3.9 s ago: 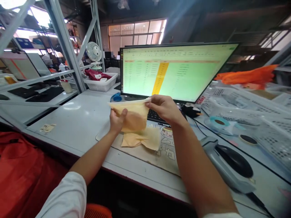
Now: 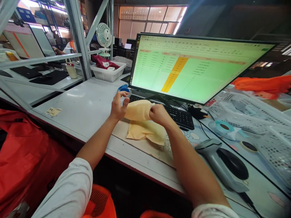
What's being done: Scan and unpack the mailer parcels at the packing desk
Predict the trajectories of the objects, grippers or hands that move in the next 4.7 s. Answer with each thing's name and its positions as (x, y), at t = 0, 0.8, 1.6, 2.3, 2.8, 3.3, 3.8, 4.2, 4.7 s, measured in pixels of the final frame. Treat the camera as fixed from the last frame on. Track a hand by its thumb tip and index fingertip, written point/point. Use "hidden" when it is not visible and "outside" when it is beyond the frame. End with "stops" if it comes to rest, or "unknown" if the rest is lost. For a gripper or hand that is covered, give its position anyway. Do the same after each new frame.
yellow beauty zip pouch: (138, 111) (133, 116) (133, 116) (143, 104) (160, 108) stops
plastic-wrapped beige pad: hidden (170, 119) (194, 123) (167, 124) (158, 141) (157, 141) (160, 138) (160, 137) (160, 133)
plastic-wrapped beige pad: hidden hidden (153, 126) (147, 118) (149, 125) (153, 127) (154, 127) (154, 121) (153, 119)
left hand: (129, 98)/(127, 97) (125, 101)/(119, 95) (156, 120)/(154, 122) (156, 119)/(152, 113) (156, 117)/(158, 122) (163, 131)/(164, 124) (161, 130)/(161, 123) (158, 128)/(160, 119) (160, 124)/(159, 116)
right hand: (145, 110)/(146, 113) (179, 123)/(178, 130) (188, 123)/(190, 124) (159, 136)/(155, 129) (162, 131)/(166, 122) (164, 132)/(164, 129) (172, 129)/(173, 125) (172, 132)/(170, 130) (167, 133)/(177, 119)

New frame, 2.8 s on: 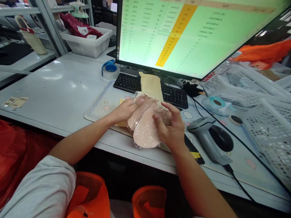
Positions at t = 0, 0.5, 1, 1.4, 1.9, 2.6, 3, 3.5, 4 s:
yellow beauty zip pouch: (151, 87) (151, 87) (151, 87) (151, 87) (151, 87) (151, 87) (154, 86) (134, 89) (142, 93)
plastic-wrapped beige pad: (149, 127) (148, 128) (152, 124) (152, 123) (153, 118) (175, 98) (207, 94) (168, 107) (183, 107)
plastic-wrapped beige pad: (139, 109) (144, 111) (145, 110) (145, 104) (143, 101) hidden hidden hidden hidden
left hand: (147, 98)/(150, 104) (155, 116)/(157, 107) (153, 115)/(153, 106) (150, 111)/(152, 100) (152, 107)/(152, 96) (161, 88)/(158, 89) (151, 101)/(153, 98) (153, 93)/(149, 96) (182, 106)/(177, 108)
right hand: (154, 116)/(160, 104) (157, 116)/(158, 112) (167, 112)/(168, 107) (167, 116)/(165, 113) (161, 117)/(175, 99) (176, 106)/(178, 99) (207, 104)/(208, 100) (176, 110)/(173, 108) (189, 106)/(167, 102)

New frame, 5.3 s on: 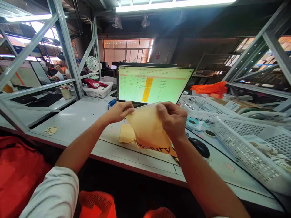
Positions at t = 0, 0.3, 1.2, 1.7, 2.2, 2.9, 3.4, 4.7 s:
yellow beauty zip pouch: (150, 127) (103, 118) (92, 121) stops
left hand: (133, 109)/(131, 112) (95, 104)/(94, 108) (126, 116)/(126, 112) (129, 118)/(127, 113) stops
right hand: (156, 105)/(154, 109) (191, 122)/(191, 123) (195, 148)/(196, 139) (195, 148)/(192, 142) unknown

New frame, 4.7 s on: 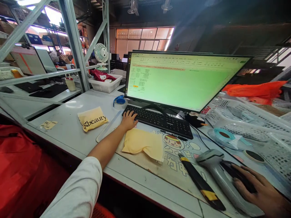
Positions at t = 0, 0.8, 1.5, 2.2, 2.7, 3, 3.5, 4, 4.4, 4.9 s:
yellow beauty zip pouch: (143, 144) (143, 144) (143, 144) (153, 157) (166, 174) (145, 159) (154, 163) (150, 167) (142, 136) (137, 135)
pair of beige pads in clear wrap: hidden hidden hidden hidden hidden hidden hidden hidden (171, 129) (162, 135)
left hand: (137, 121)/(137, 114) (138, 121)/(139, 115) (140, 120)/(139, 115) (150, 153)/(149, 154) (165, 156)/(163, 158) (143, 134)/(136, 136) (159, 144)/(153, 144) (142, 142)/(135, 127) (131, 116)/(127, 125) (150, 125)/(148, 122)
right hand: (233, 177)/(230, 165) (233, 175)/(228, 164) (232, 174)/(229, 164) (168, 164)/(163, 156) (171, 159)/(164, 153) (178, 153)/(174, 151) (164, 154)/(158, 157) unknown

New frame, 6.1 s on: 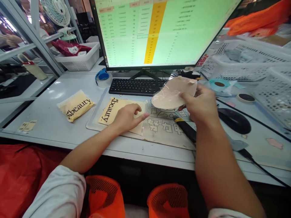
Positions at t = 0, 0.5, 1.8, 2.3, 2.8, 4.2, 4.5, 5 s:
yellow beauty zip pouch: (121, 114) (119, 118) (158, 128) (193, 131) (163, 121) (75, 104) (90, 117) (141, 160)
pair of beige pads in clear wrap: (174, 94) (164, 102) (158, 97) hidden hidden hidden hidden hidden
left hand: (148, 113)/(140, 112) (138, 115)/(137, 119) (159, 95)/(155, 102) (158, 87)/(142, 96) (141, 103)/(139, 112) (42, 85)/(51, 88) (25, 87)/(54, 87) (121, 132)/(112, 108)
right hand: (177, 95)/(178, 90) (169, 101)/(170, 95) (155, 102)/(154, 106) (214, 100)/(183, 73) (193, 87)/(195, 83) unknown

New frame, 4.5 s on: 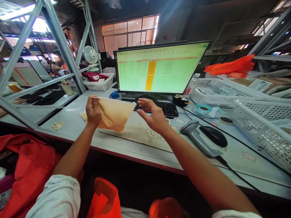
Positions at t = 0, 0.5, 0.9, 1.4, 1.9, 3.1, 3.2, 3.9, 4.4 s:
yellow beauty zip pouch: (115, 114) (138, 130) (141, 138) (136, 135) (99, 124) (96, 123) stops
left hand: (95, 98)/(98, 99) (131, 117)/(129, 106) (139, 120)/(144, 116) (128, 112)/(135, 109) (97, 106)/(95, 102) (132, 107)/(129, 104) stops
right hand: (138, 110)/(138, 102) (140, 115)/(138, 116) (142, 117)/(140, 120) (146, 116)/(143, 117) (214, 134)/(217, 127) (207, 135)/(206, 130) (208, 136)/(206, 130) unknown

